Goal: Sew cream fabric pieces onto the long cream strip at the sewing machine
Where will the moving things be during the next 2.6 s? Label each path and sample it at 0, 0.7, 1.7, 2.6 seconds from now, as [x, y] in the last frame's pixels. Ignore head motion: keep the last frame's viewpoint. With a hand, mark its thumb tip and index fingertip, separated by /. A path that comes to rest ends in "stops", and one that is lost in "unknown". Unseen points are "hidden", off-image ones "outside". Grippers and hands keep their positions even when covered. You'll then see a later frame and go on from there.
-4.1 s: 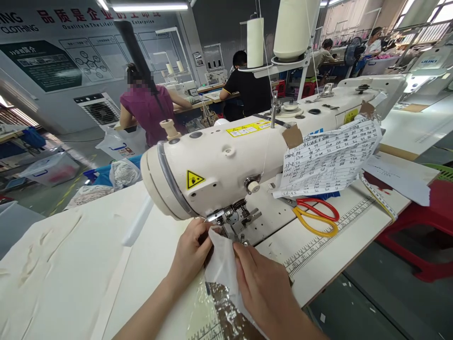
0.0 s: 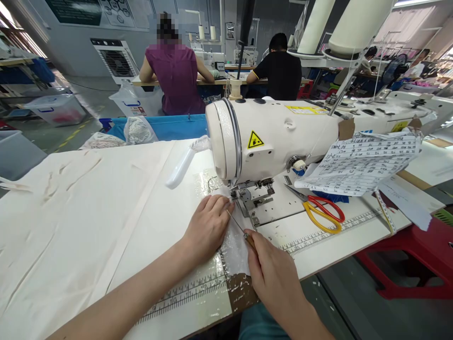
sheer cream fabric piece: [236, 241] [237, 227] [219, 198] [216, 185]
wooden-handled awl: [247, 237] [274, 243] [285, 239] [261, 250]
long cream strip: [253, 236] [264, 265] [264, 264] [251, 250]
left hand: [226, 214]/[233, 205] [239, 228]/[241, 212] [241, 233]/[242, 215] [234, 220]/[233, 210]
right hand: [256, 247]/[243, 234] [273, 249]/[263, 238] [276, 241]/[270, 234] [257, 250]/[245, 239]

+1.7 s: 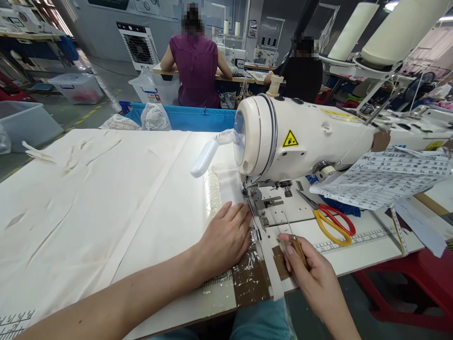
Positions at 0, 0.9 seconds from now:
sheer cream fabric piece: [232, 194] [230, 180]
wooden-handled awl: [295, 244] [272, 250]
long cream strip: [271, 264] [262, 249]
left hand: [251, 231]/[253, 213] [244, 217]/[244, 207]
right hand: [287, 243]/[278, 237] [268, 250]/[257, 237]

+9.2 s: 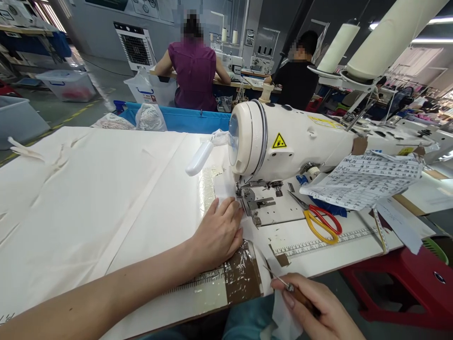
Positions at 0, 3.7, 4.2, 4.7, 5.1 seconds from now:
sheer cream fabric piece: [228, 192] hidden [228, 210] stops
wooden-handled awl: [294, 292] hidden [258, 229] [253, 220] [251, 220]
long cream strip: [268, 255] hidden [252, 224] [250, 215] [249, 216]
sheer cream fabric piece: [285, 319] hidden [256, 282] [254, 272] [253, 273]

